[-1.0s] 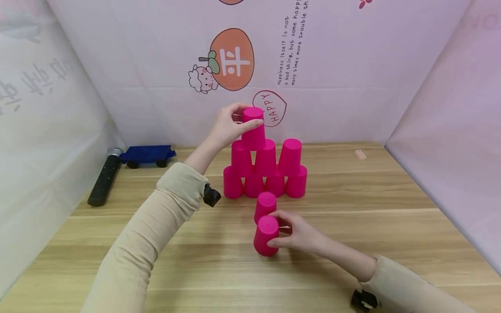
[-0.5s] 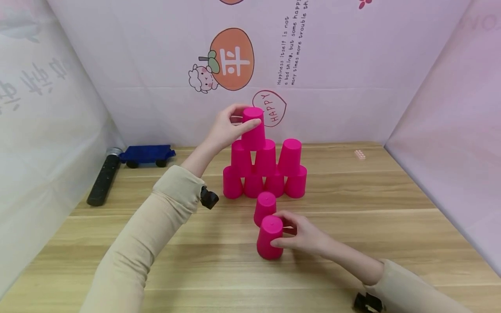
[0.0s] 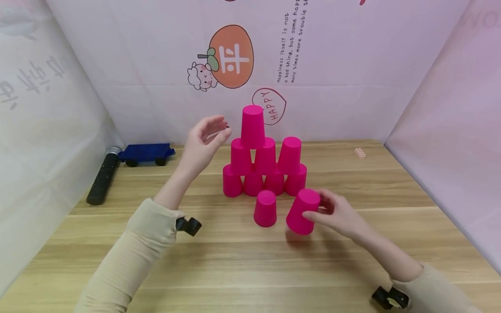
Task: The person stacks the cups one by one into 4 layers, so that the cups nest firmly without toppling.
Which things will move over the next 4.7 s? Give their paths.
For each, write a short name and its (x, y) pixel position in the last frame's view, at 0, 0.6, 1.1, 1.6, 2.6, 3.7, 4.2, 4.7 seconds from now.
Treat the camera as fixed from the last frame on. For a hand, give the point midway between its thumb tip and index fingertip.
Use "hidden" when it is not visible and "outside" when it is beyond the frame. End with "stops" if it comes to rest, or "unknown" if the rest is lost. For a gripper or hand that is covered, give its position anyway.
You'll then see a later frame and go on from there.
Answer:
pink plastic cup: (303, 212) (328, 172) (316, 133) (286, 124) (280, 127) stops
pink plastic cup: (265, 209) (265, 209) (265, 209) (266, 209) (266, 208) (239, 186) (234, 148) (237, 120)
left hand: (232, 125) (233, 167) (257, 195) (272, 200) (272, 201) (247, 176) (238, 138) (242, 109)
right hand: (309, 204) (333, 164) (320, 126) (292, 116) (285, 119) (316, 148) (312, 171) (305, 176)

